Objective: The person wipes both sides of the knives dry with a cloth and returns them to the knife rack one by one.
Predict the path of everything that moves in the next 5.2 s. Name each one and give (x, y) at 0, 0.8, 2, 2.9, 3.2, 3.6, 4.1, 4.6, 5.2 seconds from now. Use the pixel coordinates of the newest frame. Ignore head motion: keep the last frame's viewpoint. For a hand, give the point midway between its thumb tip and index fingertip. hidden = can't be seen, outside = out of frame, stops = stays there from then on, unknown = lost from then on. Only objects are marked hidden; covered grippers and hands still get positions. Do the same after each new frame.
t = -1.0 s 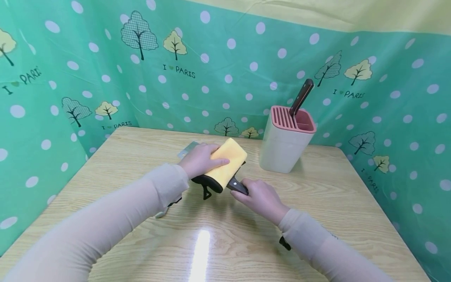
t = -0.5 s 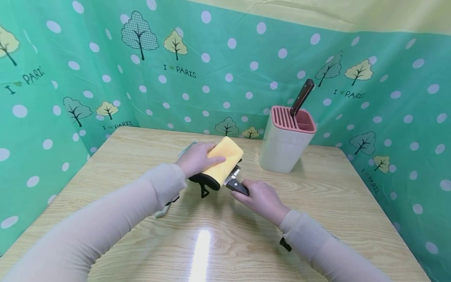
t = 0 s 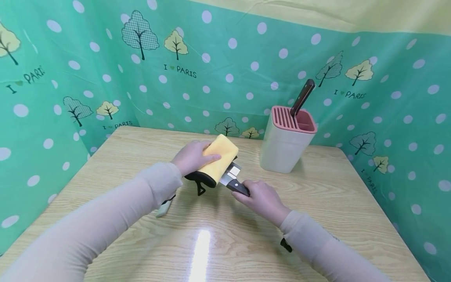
yellow cloth with black trim: (216, 160) (209, 157) (199, 151) (193, 148) (190, 147) (186, 144) (179, 141) (182, 146) (181, 150)
cleaver with dark handle: (229, 174) (226, 172) (223, 170) (224, 168) (224, 168) (225, 167) (228, 164) (231, 159) (229, 156)
left hand: (215, 150) (209, 147) (197, 142) (188, 138) (186, 136) (181, 133) (171, 128) (173, 135) (173, 140)
right hand: (237, 197) (237, 198) (239, 198) (240, 199) (241, 198) (243, 199) (245, 196) (247, 191) (245, 187)

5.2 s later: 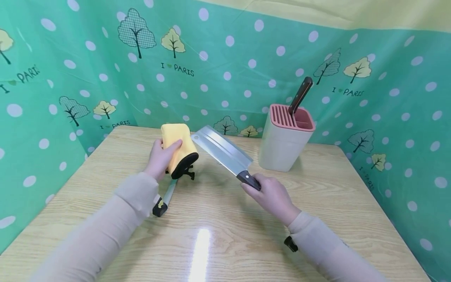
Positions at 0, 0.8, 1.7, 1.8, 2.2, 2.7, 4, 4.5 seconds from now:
yellow cloth with black trim: (179, 149) (191, 153) (194, 156) (194, 156) (198, 159) (201, 162) (208, 168) (210, 170)
left hand: (170, 140) (179, 140) (180, 140) (180, 140) (184, 140) (195, 146) (207, 165) (211, 169)

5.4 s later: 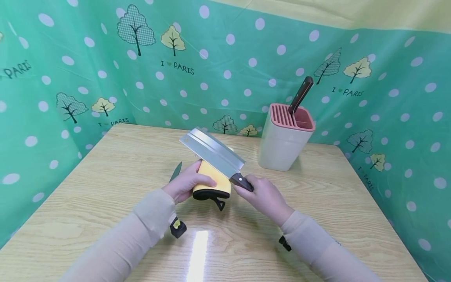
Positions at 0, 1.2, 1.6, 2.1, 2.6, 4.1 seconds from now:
left hand: (213, 175) (213, 182) (213, 182) (215, 177) (215, 174) (204, 167)

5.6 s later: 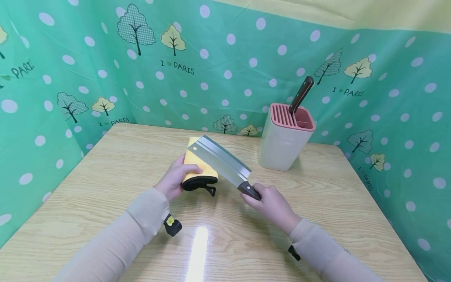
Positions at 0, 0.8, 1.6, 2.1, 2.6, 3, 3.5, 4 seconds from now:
yellow cloth with black trim: (200, 164) (202, 167) (209, 172) (213, 174) (215, 177) stops
left hand: (196, 163) (200, 166) (206, 169) (210, 172) (212, 175) (213, 176) (215, 178) (215, 178)

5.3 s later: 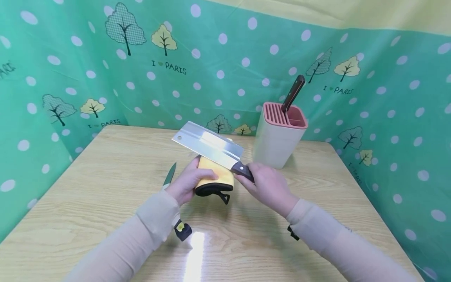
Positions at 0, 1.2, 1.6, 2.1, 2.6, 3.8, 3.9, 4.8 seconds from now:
cleaver with dark handle: (214, 148) (250, 115) (268, 107) (291, 101) (304, 104) (303, 102) (303, 102) (298, 103)
left hand: (212, 167) (208, 165) (208, 166) (205, 165) stops
right hand: (241, 179) (269, 146) (284, 131) (307, 119) (322, 116) (324, 101) (324, 101) (323, 87)

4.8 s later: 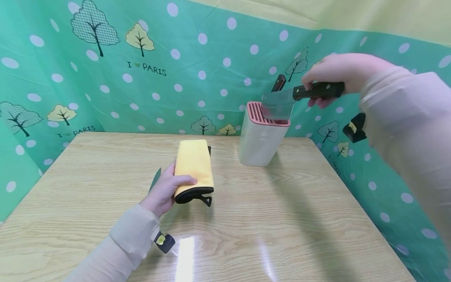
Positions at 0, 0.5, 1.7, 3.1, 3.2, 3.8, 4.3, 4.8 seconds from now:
yellow cloth with black trim: (194, 169) (192, 169) (191, 170) (167, 160) (163, 158) (153, 154) (153, 152) (152, 150)
cleaver with dark handle: (280, 103) (281, 102) (273, 102) (266, 107) (266, 106) (264, 107) (266, 102) (266, 102)
left hand: (188, 171) (188, 171) (186, 173) (163, 164) (159, 163) (149, 157) stops
right hand: (303, 87) (305, 73) (293, 59) (269, 82) (268, 83) (266, 80) (232, 106) (192, 139)

